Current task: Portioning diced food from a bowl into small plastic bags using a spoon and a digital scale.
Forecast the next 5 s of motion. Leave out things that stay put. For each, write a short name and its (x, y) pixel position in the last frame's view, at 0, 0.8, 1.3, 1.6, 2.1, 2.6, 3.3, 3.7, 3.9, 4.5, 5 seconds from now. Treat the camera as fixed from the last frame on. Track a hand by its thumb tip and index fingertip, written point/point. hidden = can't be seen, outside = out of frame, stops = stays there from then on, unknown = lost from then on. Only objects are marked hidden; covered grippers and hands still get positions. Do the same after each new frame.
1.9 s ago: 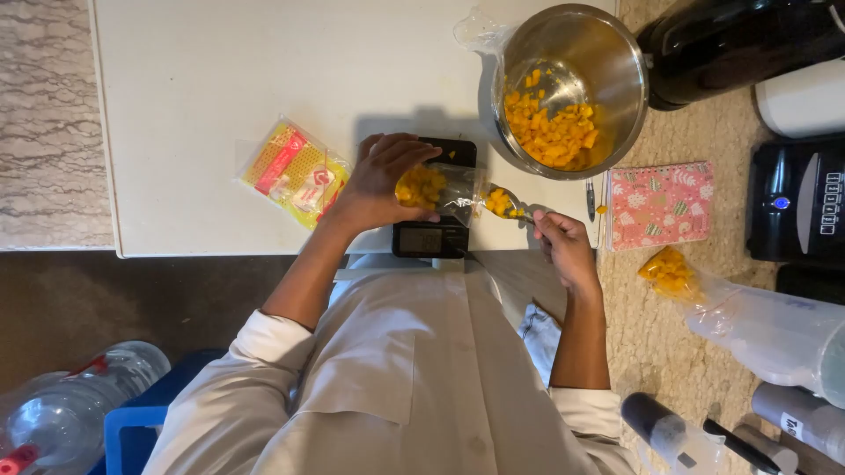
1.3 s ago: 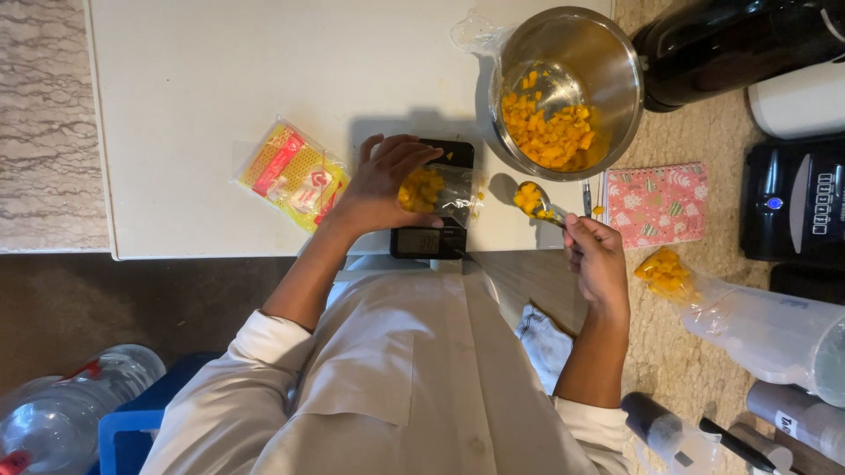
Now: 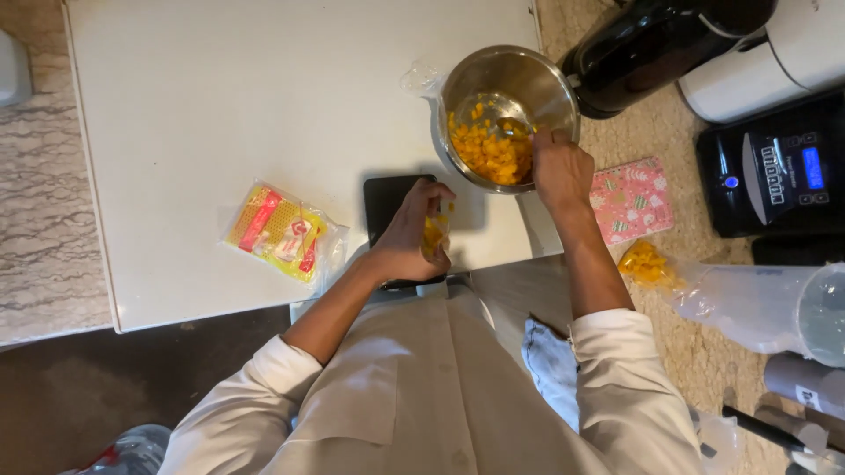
metal spoon: (523, 132) (739, 319) (749, 313) (734, 297) (610, 245) (457, 223) (458, 238) (461, 219) (473, 214) (488, 220) (486, 223)
small clear plastic bag: (434, 227) (635, 282) (658, 273) (635, 274) stops
small clear plastic bag: hidden hidden hidden hidden hidden hidden (317, 215) (427, 239) (423, 219) (409, 223) (414, 233)
left hand: (437, 256)/(453, 198) (645, 313)/(698, 276) (685, 324)/(697, 258) (672, 321)/(673, 249) (391, 268)/(386, 267) (339, 278)/(335, 266) (321, 237)/(319, 222) (428, 264)/(420, 252) (436, 261)/(427, 253) (436, 267)/(426, 261) (431, 265)/(431, 263)
right hand: (532, 138)/(543, 145) (753, 341)/(719, 356) (768, 336)/(739, 356) (753, 318)/(726, 340) (632, 261)/(618, 283) (482, 241)/(472, 259) (465, 258)/(463, 266) (424, 257)/(451, 256) (430, 253)/(463, 252) (444, 251)/(472, 252) (436, 260)/(467, 257)

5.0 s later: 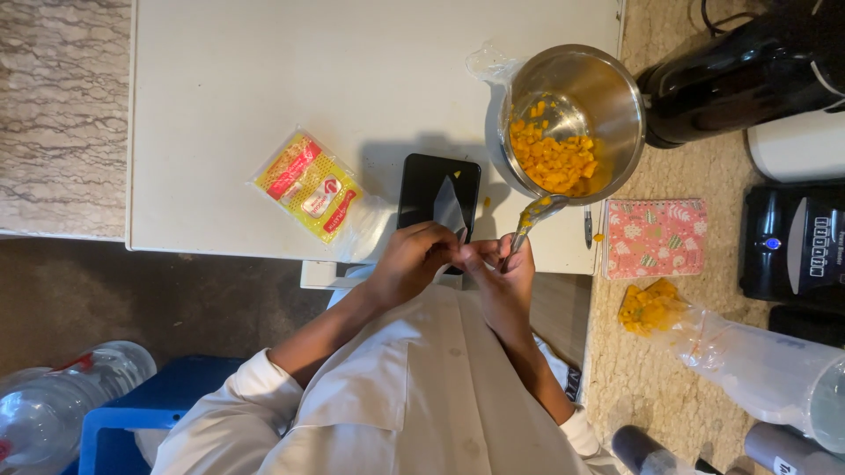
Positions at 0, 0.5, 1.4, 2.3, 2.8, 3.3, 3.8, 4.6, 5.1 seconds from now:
metal spoon: (527, 222) (529, 226) (522, 229) (520, 229) (507, 234) (549, 232) (549, 233) (526, 214) (570, 226)
small clear plastic bag: (450, 214) (460, 218) (460, 236) (470, 247) (453, 254) (467, 267) (463, 282) (425, 212) (450, 239)
left hand: (459, 250)/(459, 248) (465, 258)/(460, 257) (464, 250)/(451, 269) (468, 237)/(461, 263) (440, 240)/(429, 256) (458, 338)/(489, 227) (480, 295)/(489, 251) (451, 290)/(512, 225) (430, 229)/(430, 176)
right hand: (466, 247)/(497, 251) (471, 251)/(503, 256) (457, 260)/(494, 257) (483, 239)/(491, 250) (477, 250)/(491, 262) (477, 265)/(518, 261) (464, 271)/(514, 267) (454, 267)/(489, 239) (493, 260)/(535, 255)

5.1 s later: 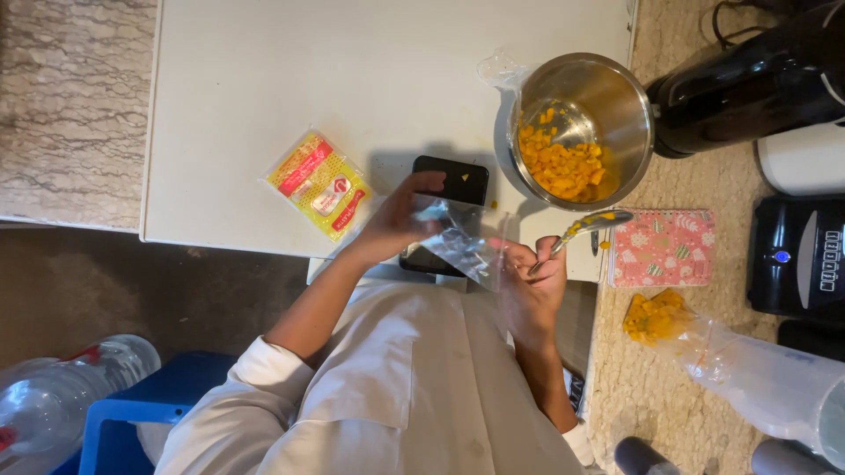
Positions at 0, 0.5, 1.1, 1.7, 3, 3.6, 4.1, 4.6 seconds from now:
metal spoon: (577, 228) (562, 227) (565, 242) (536, 220) (567, 227) (629, 205) (556, 192) (579, 181)
small clear plastic bag: (457, 237) (464, 237) (465, 232) (476, 250) (512, 269) (512, 249) (511, 231) (495, 211)
left hand: (438, 226)/(439, 176) (445, 221)/(447, 202) (442, 219)/(426, 226) (440, 214)/(448, 224) (508, 288)/(515, 256) (538, 282)/(520, 222) (523, 229)/(525, 212) (512, 229)/(512, 190)
right hand: (499, 260)/(540, 256) (476, 272)/(524, 255) (464, 280)/(525, 256) (475, 257)/(505, 249) (482, 273)/(536, 257) (592, 237)/(614, 250) (502, 242)/(538, 227) (546, 207)/(569, 220)

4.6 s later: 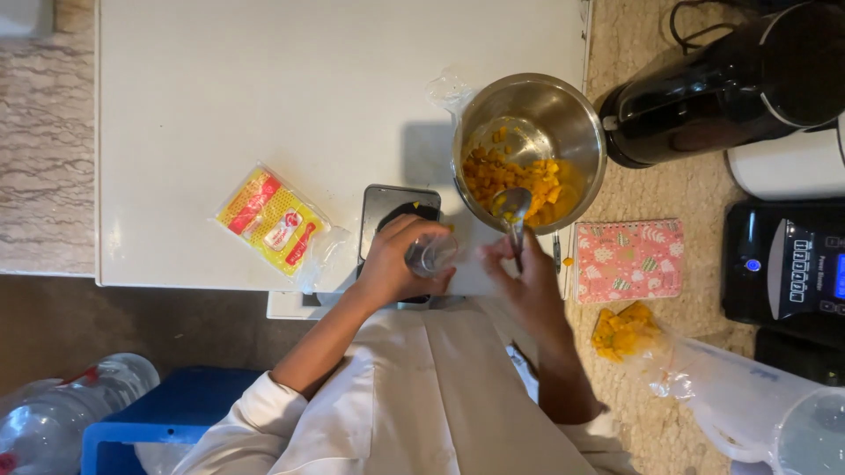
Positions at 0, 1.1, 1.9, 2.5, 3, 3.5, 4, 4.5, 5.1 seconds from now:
metal spoon: (514, 222) (551, 166) (527, 146) (556, 149) (536, 148) (552, 140) (548, 127) (520, 119) (553, 130)
small clear plastic bag: (432, 255) (492, 261) (452, 230) (456, 195) (485, 161) (522, 148) (535, 133) (514, 124) (500, 142)
left hand: (452, 271)/(447, 233) (499, 284)/(502, 247) (471, 256)/(477, 217) (469, 217)/(459, 162) (494, 192)/(474, 129) (541, 185)/(512, 126) (561, 164)/(548, 109) (554, 133)/(526, 97) (524, 153)/(504, 115)
right hand: (480, 250)/(507, 260) (571, 154)/(576, 168) (533, 152)/(534, 166) (568, 145)/(567, 164) (569, 142)/(571, 167) (570, 140)/(571, 160) (557, 132)/(568, 147) (543, 122)/(570, 129) (596, 146)/(590, 146)

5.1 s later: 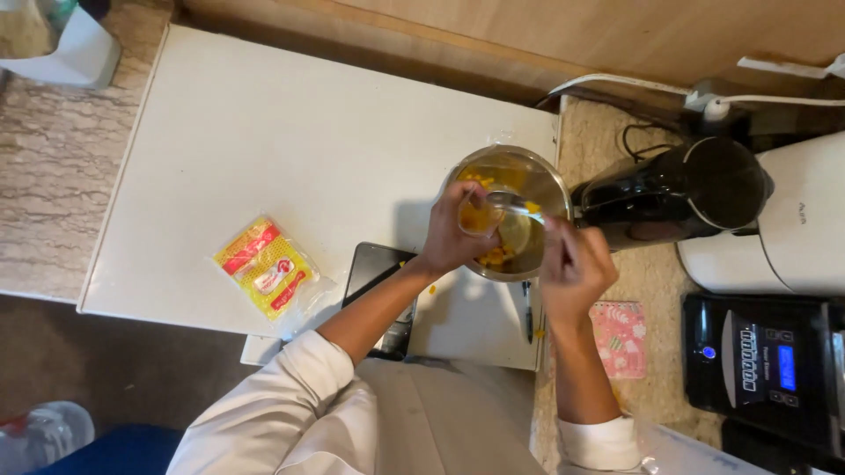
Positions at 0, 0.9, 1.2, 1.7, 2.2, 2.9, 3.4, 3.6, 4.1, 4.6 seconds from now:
metal spoon: (520, 207) (524, 246) (521, 237) (526, 236) (519, 241) (499, 228) (519, 246) (513, 252) (514, 276) (506, 264)
small clear plastic bag: (479, 215) (413, 284) (416, 282) (406, 292) (394, 287) (393, 280) stops
left hand: (499, 225)/(483, 192) (420, 300)/(426, 257) (412, 297)/(435, 245) (403, 319)/(430, 252) (403, 317)/(400, 240) (363, 299)/(340, 238) (412, 327)/(415, 280) (445, 307)/(448, 311) (485, 289)/(491, 293) (495, 278)/(497, 293)
right hand: (555, 223)/(550, 223) (544, 250)/(541, 256) (536, 237)/(539, 246) (539, 236)/(545, 244) (536, 240)/(532, 238) (529, 243)/(531, 235) (537, 265)/(540, 260) (504, 273)/(505, 276) (517, 323)/(527, 301) outside

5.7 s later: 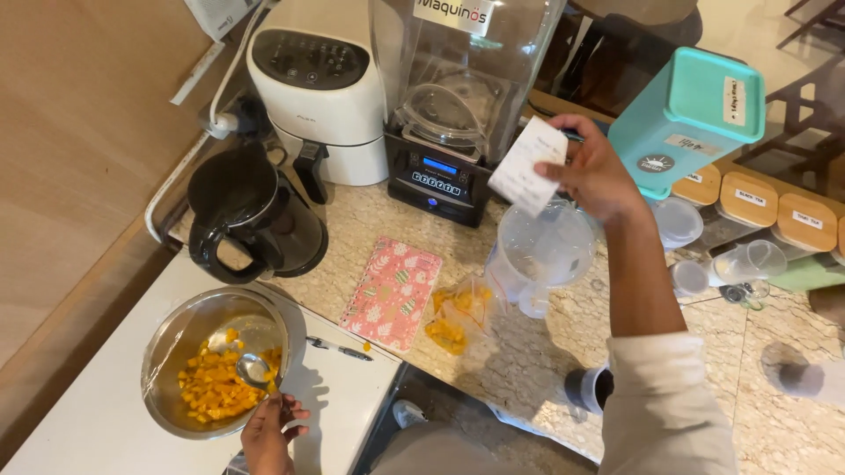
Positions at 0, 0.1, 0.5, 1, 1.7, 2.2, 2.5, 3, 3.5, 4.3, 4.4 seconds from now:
metal spoon: (264, 377) (261, 376) (247, 391) (240, 399) (243, 412) (255, 421) (224, 457) (204, 380) (241, 345) (234, 357) (231, 359)
small clear plastic bag: (236, 466) (236, 466) (236, 466) (236, 466) (236, 466) (236, 466) (236, 466) outside (256, 473) outside outside
white paper order receipt: (529, 166) (519, 202) (497, 255) (438, 284) (377, 295) (378, 301) stops
left hand: (273, 392)/(292, 399) (272, 392)/(290, 398) (257, 404)/(278, 411) (251, 415)/(274, 418) (260, 429)/(281, 432) (275, 443)/(282, 462) (238, 465)/outside outside outside outside outside
right hand: (537, 168)/(550, 129) (531, 205)/(538, 154) (506, 261)/(522, 193) (440, 282)/(458, 233) (378, 291)/(378, 268) (273, 431)/(279, 445) (261, 444)/(275, 464) (218, 370)/(242, 377) (256, 342)/(275, 337) (243, 341)/(263, 345) (240, 343)/(263, 346)

